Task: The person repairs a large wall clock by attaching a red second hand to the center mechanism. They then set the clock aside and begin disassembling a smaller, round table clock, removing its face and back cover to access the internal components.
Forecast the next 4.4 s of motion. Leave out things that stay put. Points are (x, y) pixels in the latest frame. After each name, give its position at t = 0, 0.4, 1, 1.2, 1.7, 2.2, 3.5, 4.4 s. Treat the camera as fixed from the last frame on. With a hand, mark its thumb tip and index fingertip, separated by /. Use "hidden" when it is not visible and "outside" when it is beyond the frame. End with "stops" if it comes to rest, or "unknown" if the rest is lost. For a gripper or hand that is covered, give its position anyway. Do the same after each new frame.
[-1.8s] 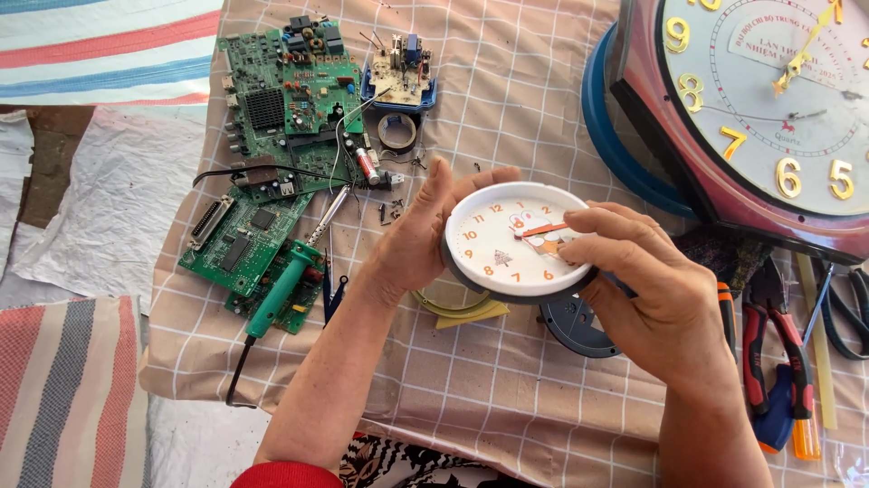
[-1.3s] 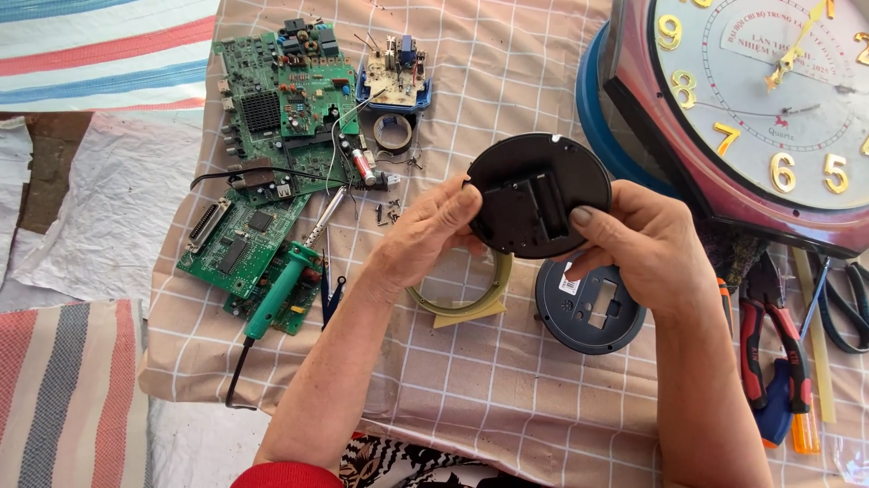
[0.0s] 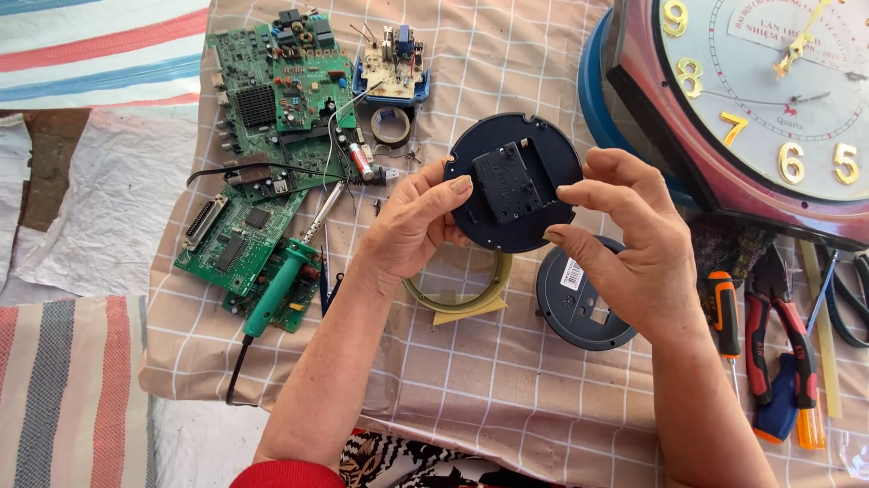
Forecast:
small round clock with white rabbit dial and black back: (515, 183) (516, 196) stops
left hand: (467, 184)/(480, 179) (470, 190)/(487, 180) (469, 191)/(484, 181) (468, 189)/(479, 184) (472, 197)/(490, 170) (488, 219)/(497, 167) (494, 215)/(494, 160) (499, 222)/(495, 167)
right hand: (552, 233)/(565, 194) (552, 226)/(554, 208) (555, 226)/(556, 211) (576, 213)/(587, 182) (568, 213)/(578, 165) (561, 219)/(571, 168) (547, 217)/(547, 200) (537, 217)/(535, 211)

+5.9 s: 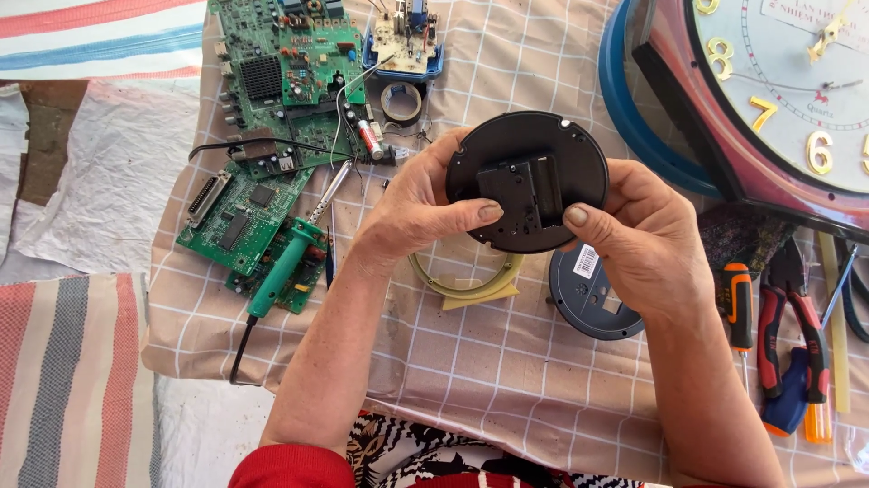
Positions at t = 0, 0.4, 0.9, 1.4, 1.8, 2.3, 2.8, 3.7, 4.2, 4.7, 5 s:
small round clock with white rabbit dial and black back: (527, 182) (520, 182) (503, 187) (525, 226) (564, 180) (557, 176) (553, 174) (545, 174) (530, 187) (515, 205) (498, 223)
left hand: (493, 212)/(505, 142) (486, 200)/(500, 124) (466, 168)/(489, 125) (483, 172)/(527, 168) (457, 150)/(507, 208) (505, 194)/(518, 176) (481, 161)/(495, 182) (438, 126)/(459, 127) (409, 105)/(427, 114) (423, 110)/(451, 125) (429, 112)/(457, 126)
right hand: (573, 216)/(573, 176) (588, 198)/(567, 177) (585, 213)/(606, 140) (587, 223)/(557, 202) (583, 204)/(581, 183) (577, 194)/(566, 174) (583, 197)/(563, 173) (611, 216)/(578, 179) (592, 231)/(565, 198) (562, 268)/(545, 208) (535, 285)/(527, 227)

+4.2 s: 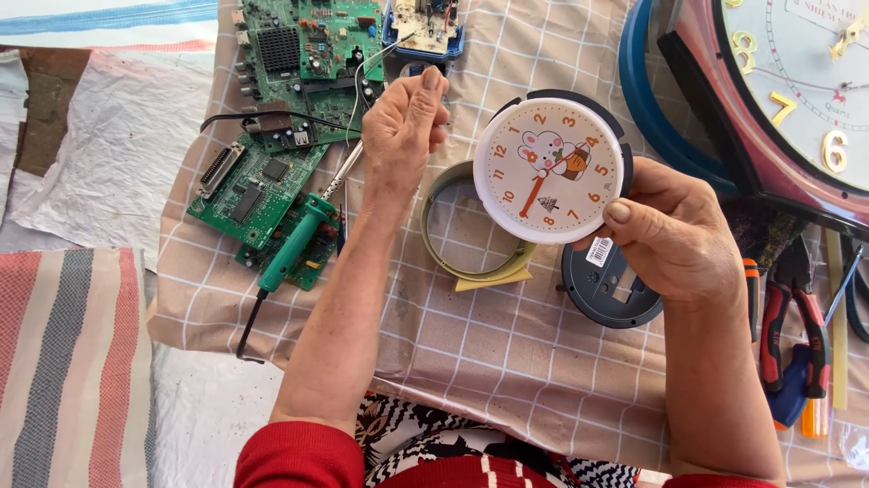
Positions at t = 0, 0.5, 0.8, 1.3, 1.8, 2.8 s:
small round clock with white rabbit dial and black back: (551, 167) (535, 185) (518, 201) (495, 216) stops
left hand: (434, 78)/(448, 91) (446, 85)/(471, 104) (451, 88)/(476, 105) (453, 87)/(475, 105) (458, 89)/(476, 106) (495, 128)/(486, 116)
right hand: (612, 212)/(584, 180) (580, 248)/(565, 189) (552, 265)/(546, 207) (518, 275)/(512, 224) (507, 271)/(502, 234) (514, 276)/(501, 237)

